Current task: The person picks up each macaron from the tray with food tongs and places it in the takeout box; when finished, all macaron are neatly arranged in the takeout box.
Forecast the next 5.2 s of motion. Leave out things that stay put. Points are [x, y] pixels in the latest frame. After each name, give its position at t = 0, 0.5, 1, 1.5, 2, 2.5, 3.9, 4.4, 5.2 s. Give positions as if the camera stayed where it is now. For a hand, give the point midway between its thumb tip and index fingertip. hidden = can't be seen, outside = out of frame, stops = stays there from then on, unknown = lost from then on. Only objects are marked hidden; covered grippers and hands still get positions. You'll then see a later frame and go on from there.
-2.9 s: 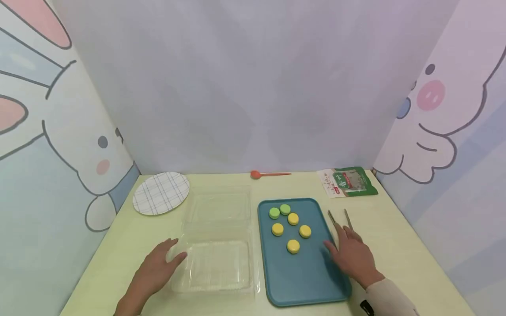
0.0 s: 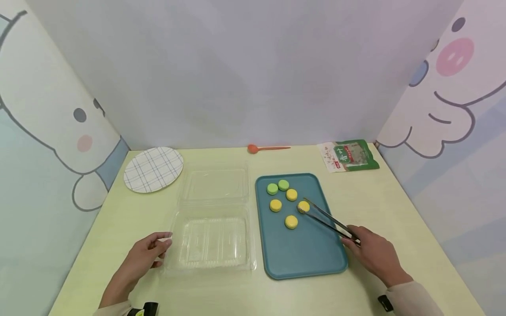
metal food tongs: [337, 226] [337, 226] [336, 224] [331, 221] [322, 217] [311, 213] [269, 213] [261, 213] [264, 214]
yellow macaron: [304, 206] [304, 206] [304, 205] [297, 203] [287, 201] [275, 199] [234, 212] [233, 215] [236, 216]
right hand: [347, 242] [346, 241] [347, 240] [342, 233] [334, 229] [323, 224] [278, 221] [272, 217] [272, 221]

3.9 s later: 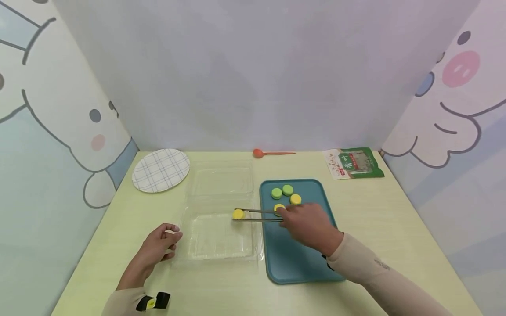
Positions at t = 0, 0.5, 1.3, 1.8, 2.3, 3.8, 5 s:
metal food tongs: [273, 216] [265, 216] [267, 216] [271, 219] [278, 220] [311, 221] [313, 220]
right hand: [282, 224] [276, 220] [276, 224] [277, 227] [286, 229] [323, 229] [327, 229]

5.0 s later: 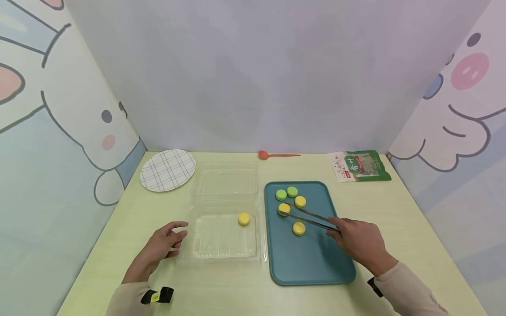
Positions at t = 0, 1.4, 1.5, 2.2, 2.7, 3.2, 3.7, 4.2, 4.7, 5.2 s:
metal food tongs: [317, 221] [304, 219] [302, 221] [292, 226] [286, 232] [278, 234] [272, 233] [273, 234] [271, 233] [277, 231]
yellow macaron: [284, 209] [266, 209] [263, 212] [251, 224] [246, 235] [243, 240] stops
right hand: [331, 231] [315, 229] [313, 230] [304, 234] [297, 239] [290, 241] [288, 237] [288, 239] [285, 236] [292, 234]

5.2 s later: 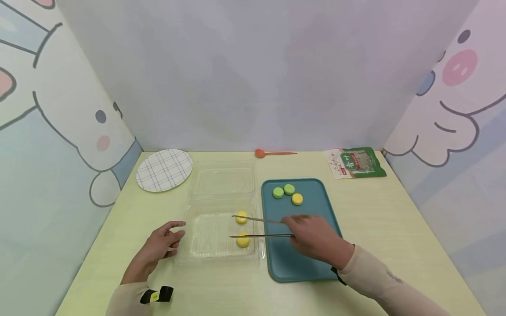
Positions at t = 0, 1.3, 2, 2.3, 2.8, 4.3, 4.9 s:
metal food tongs: [275, 229] [296, 223] [308, 212] [309, 208] [308, 209] [303, 206] [291, 211]
green macaron: [278, 192] [278, 192] [278, 192] [278, 192] [278, 192] [271, 189] [254, 195]
right hand: [290, 231] [311, 232] [323, 224] [325, 222] [323, 220] [318, 220] [307, 223]

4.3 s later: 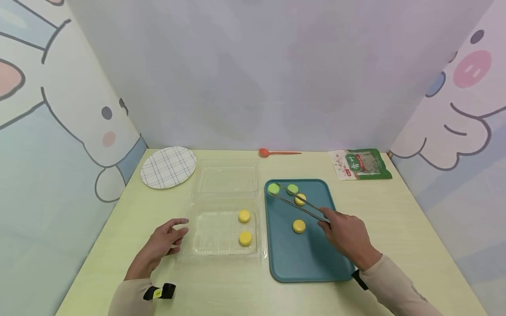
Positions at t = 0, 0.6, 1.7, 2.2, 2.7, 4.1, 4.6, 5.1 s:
metal food tongs: [306, 207] [293, 211] [273, 221] [267, 221] [262, 220] [278, 214] [294, 213] [310, 216]
green macaron: [274, 189] [257, 194] [235, 211] [229, 214] stops
right hand: [321, 221] [309, 224] [285, 232] [275, 230] [271, 227] [290, 225] [308, 226] [324, 231]

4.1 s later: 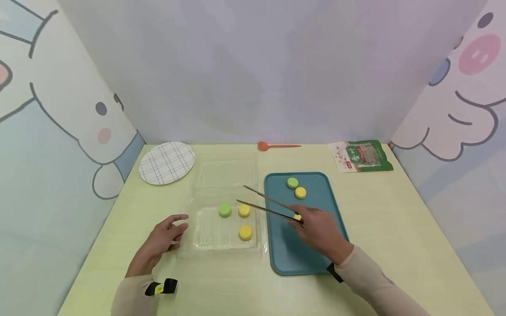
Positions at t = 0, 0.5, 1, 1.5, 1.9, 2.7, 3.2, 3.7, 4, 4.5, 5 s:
metal food tongs: [278, 209] [295, 208] [310, 210] [321, 210] [329, 212] [329, 212] [329, 212] [323, 213] [315, 212] [303, 212] [290, 220]
yellow macaron: [300, 192] [300, 192] [300, 192] [300, 192] [300, 192] [300, 193] [297, 191] [289, 191] [281, 190] [267, 191] [250, 203]
right hand: [291, 220] [308, 221] [325, 225] [337, 224] [344, 226] [345, 228] [345, 227] [338, 227] [330, 226] [317, 225] [305, 231]

